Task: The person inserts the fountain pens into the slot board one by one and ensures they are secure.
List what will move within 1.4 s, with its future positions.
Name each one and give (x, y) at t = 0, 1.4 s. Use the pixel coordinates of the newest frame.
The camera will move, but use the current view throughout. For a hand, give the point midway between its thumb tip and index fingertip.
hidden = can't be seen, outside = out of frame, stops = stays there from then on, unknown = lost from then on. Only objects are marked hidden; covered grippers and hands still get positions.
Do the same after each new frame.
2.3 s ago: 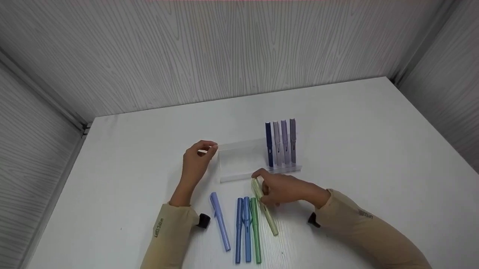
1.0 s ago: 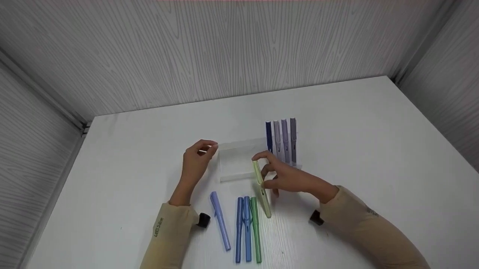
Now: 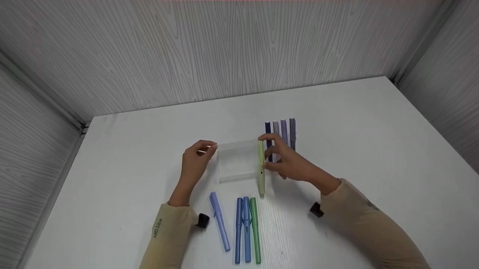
pale lime fountain pen: (261, 168) (266, 146)
right hand: (257, 149) (263, 131)

